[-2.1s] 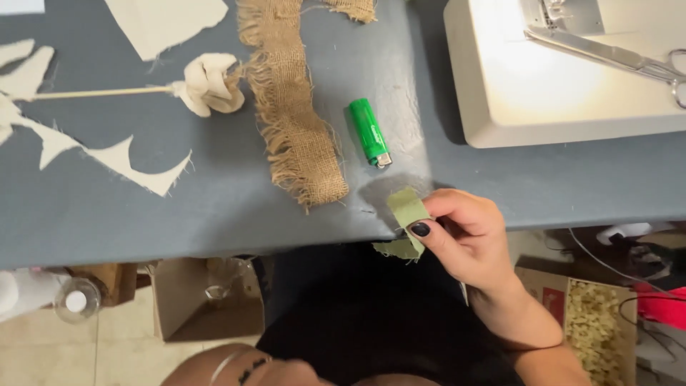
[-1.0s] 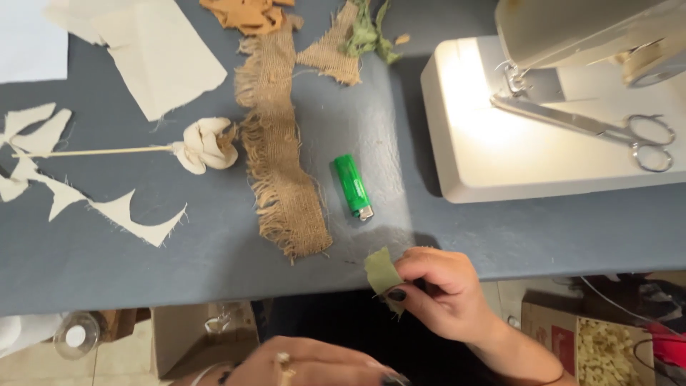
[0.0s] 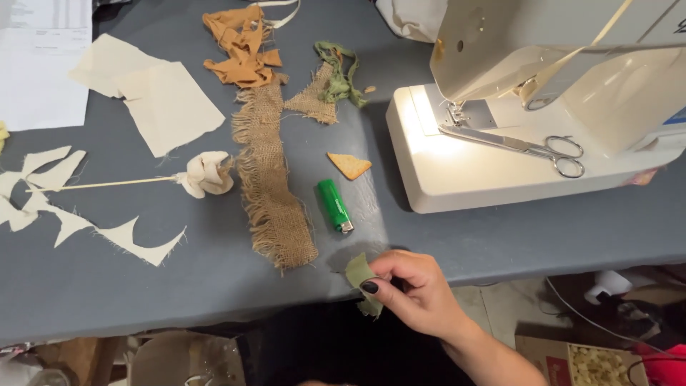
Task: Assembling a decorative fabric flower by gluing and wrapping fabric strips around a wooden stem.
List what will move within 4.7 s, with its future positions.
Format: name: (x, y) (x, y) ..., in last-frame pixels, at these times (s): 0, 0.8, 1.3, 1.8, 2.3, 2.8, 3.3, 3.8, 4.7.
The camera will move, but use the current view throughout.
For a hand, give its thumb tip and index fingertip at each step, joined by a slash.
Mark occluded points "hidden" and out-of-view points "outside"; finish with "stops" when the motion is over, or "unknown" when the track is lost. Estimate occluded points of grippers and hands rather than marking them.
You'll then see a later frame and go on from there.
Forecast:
green fabric strip: (361, 279) (377, 262) (381, 256) (397, 261) (382, 316) (378, 300) (381, 302) (368, 312) (344, 343)
cream fabric flower on wooden stem: (207, 174) (207, 174) (204, 153) (287, 332) (333, 260) (320, 248) (347, 232) (353, 234) (375, 258)
left hand: (416, 368)/(422, 363) (169, 193)/(169, 167) (185, 159)/(173, 166) (271, 365)/(265, 347) (320, 310)/(322, 312) (310, 291)/(321, 276) (328, 277)/(328, 267) (331, 281)/(320, 251) (327, 291)/(327, 292)
right hand: (371, 283)/(368, 285) (386, 258)/(379, 249) (388, 253)/(383, 244) (399, 254)/(381, 235) (383, 262)/(380, 266) (367, 254)/(365, 239) (353, 261)/(359, 262) (355, 265)/(360, 264) (347, 296)/(353, 258)

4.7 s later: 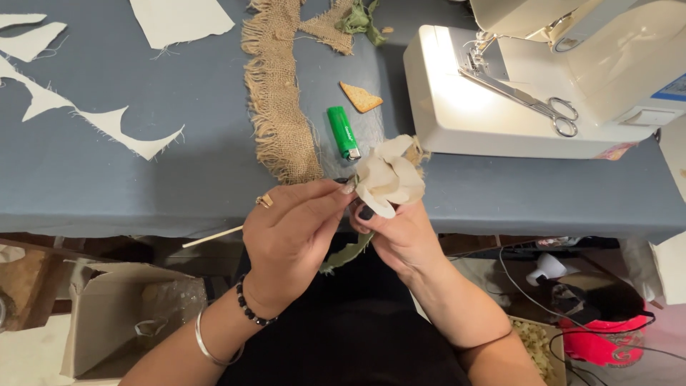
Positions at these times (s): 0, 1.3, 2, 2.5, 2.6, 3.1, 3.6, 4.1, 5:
green fabric strip: (352, 251) (387, 216) (378, 190) (359, 164) (356, 157) (374, 151) (337, 157) (328, 186) (353, 202)
cream fabric flower on wooden stem: (388, 176) (380, 140) (379, 128) (397, 163) (405, 173) (419, 216) (373, 117) (327, 101) (346, 116)
left hand: (341, 199)/(345, 194) (337, 168)/(339, 178) (336, 144)/(334, 159) (322, 182)/(331, 190) (323, 200)/(342, 197) (340, 209)/(352, 212) (282, 154)/(307, 147) (264, 153)/(270, 148) (283, 160)/(290, 154)
right hand: (357, 208)/(363, 178) (394, 181)/(394, 176) (415, 222)/(383, 212) (366, 123)/(356, 113) (354, 99)/(345, 96) (369, 96)/(371, 101) (364, 180)/(356, 196) (359, 241)/(348, 240) (356, 164)/(349, 177)

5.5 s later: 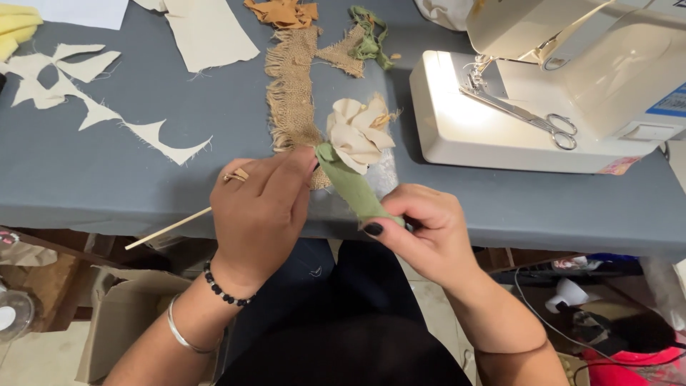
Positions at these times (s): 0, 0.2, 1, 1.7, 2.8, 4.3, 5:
green fabric strip: (352, 188) (360, 197) (357, 192) (348, 196) (355, 206) (355, 196) (340, 209)
cream fabric flower on wooden stem: (359, 132) (375, 149) (404, 220) (368, 147) (365, 159) (393, 180) (384, 180)
left hand: (305, 161)/(311, 156) (313, 168)/(328, 164) (311, 214)/(340, 214) (305, 179)/(311, 174) (310, 190)/(322, 179) (328, 201)/(328, 195) (330, 213)/(346, 209)
right hand: (371, 223)/(369, 225) (380, 235)/(368, 227) (364, 183)/(339, 170) (361, 227)/(364, 225) (370, 244)/(407, 246) (355, 217)/(346, 198) (358, 222)/(338, 218)

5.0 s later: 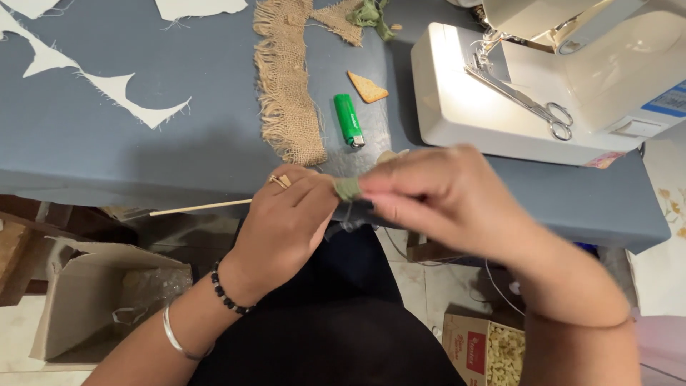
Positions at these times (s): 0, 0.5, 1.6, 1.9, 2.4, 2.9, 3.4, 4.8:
green fabric strip: (347, 190) (347, 181) (357, 205) (351, 199) (349, 199) (343, 200) (327, 227) (372, 245)
cream fabric flower on wooden stem: (391, 161) (406, 200) (400, 213) (382, 213) (388, 207) (392, 193) (373, 208) (318, 222)
left hand: (330, 192)/(348, 190) (336, 205)/(344, 206) (327, 207)/(328, 213) (321, 205)/(334, 190) (316, 207)/(327, 209) (309, 201)/(315, 202) (299, 231)/(309, 223) (320, 262)/(319, 238)
right hand: (367, 205)/(343, 199) (371, 139)/(359, 153) (367, 188)/(352, 192) (369, 205)/(365, 205) (395, 116)/(394, 123) (355, 208)/(346, 188) (350, 240)/(353, 247) (340, 250)/(346, 250)

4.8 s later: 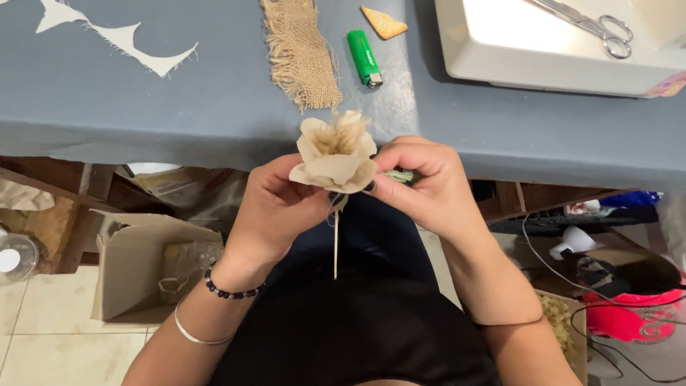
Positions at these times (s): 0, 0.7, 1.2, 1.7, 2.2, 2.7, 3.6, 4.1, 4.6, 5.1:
green fabric strip: (394, 177) (345, 187) (332, 190) (327, 191) (337, 181) (339, 186) (338, 180) (337, 179) (342, 182) (338, 177)
cream fabric flower on wooden stem: (336, 155) (328, 145) (323, 152) (323, 149) (336, 138) (335, 144) (333, 137) (336, 133) (337, 136) (331, 137)
left hand: (341, 198)/(338, 174) (332, 186)/(323, 169) (333, 200)/(323, 192) (330, 203)/(322, 193) (320, 194)/(322, 186) (330, 201)/(329, 184) (341, 198)/(337, 174) (326, 198)/(311, 184) (351, 212)/(346, 210) (316, 189)/(305, 189)
right hand: (361, 183)/(367, 183) (339, 201)/(347, 196) (333, 215)/(336, 209) (327, 230)/(334, 209) (335, 223)/(336, 212) (339, 226)/(335, 216) (343, 218)/(331, 224) (338, 220)/(339, 206) (336, 221)/(347, 212) (336, 220)/(342, 212)

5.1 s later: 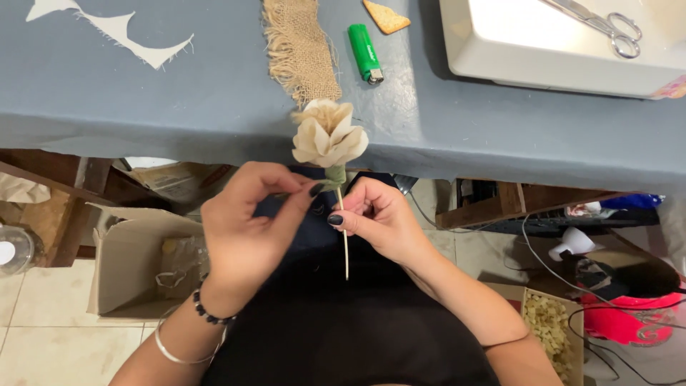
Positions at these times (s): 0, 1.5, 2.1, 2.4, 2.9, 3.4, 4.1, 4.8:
green fabric strip: (334, 177) (334, 187) (340, 182) (336, 186) (340, 195) (314, 139) (323, 134) (317, 129)
cream fabric flower on wooden stem: (328, 135) (329, 141) (339, 133) (329, 140) (338, 142) (310, 70) (313, 68) (304, 65)
left hand: (311, 189)/(299, 189) (325, 186)/(315, 173) (325, 197)/(325, 184) (334, 209)/(326, 192) (347, 208)/(350, 223) (319, 164)/(306, 170) (323, 157)/(329, 172) (318, 155)/(320, 178)
right hand: (332, 220)/(339, 212) (334, 223)/(323, 227) (336, 214)/(325, 216) (331, 212)/(325, 219) (339, 219)/(336, 250) (314, 198)/(321, 173) (322, 186)/(314, 186) (329, 183)/(316, 187)

